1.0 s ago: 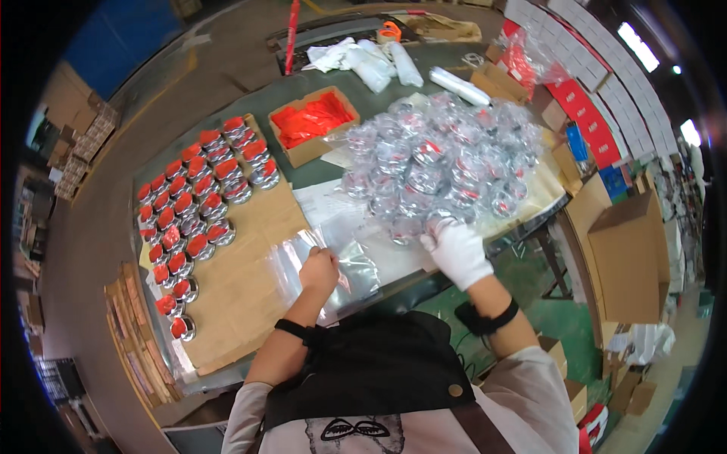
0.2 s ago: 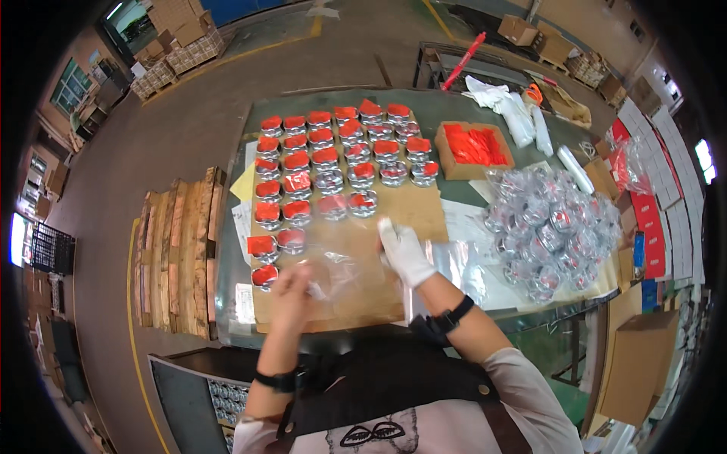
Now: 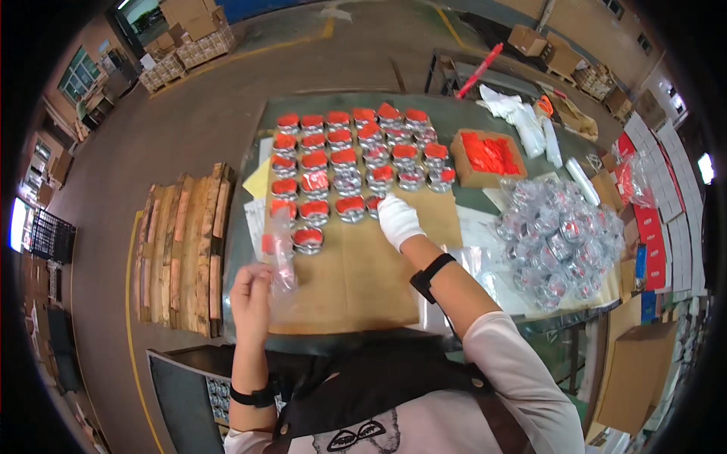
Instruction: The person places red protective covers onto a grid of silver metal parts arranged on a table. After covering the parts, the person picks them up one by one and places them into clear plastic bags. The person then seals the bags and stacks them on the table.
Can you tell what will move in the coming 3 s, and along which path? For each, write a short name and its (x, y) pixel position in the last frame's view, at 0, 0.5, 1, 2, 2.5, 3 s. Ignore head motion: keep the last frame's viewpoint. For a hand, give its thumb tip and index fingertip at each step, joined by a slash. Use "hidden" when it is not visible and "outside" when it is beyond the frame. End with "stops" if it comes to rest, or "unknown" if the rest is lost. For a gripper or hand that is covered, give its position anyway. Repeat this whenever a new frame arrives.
silver metal part with red cover: (377, 207) (359, 271) (363, 258) (429, 280) (583, 276) (568, 274)
clear plastic bag: (282, 261) (347, 256) (351, 258) (439, 277) (587, 275) (568, 274)
clear plastic bag: hidden hidden hidden hidden (449, 271) (394, 281)
left hand: (272, 273)/(276, 269) (346, 265)/(352, 269) (328, 245)/(341, 253) (377, 264)/(374, 252) (462, 283)/(454, 281) (374, 277)/(370, 260)
right hand: (379, 206)/(386, 208) (361, 283)/(368, 275) (358, 271)/(360, 264) (423, 286)/(419, 278) (545, 280)/(554, 270) (392, 264)/(387, 264)

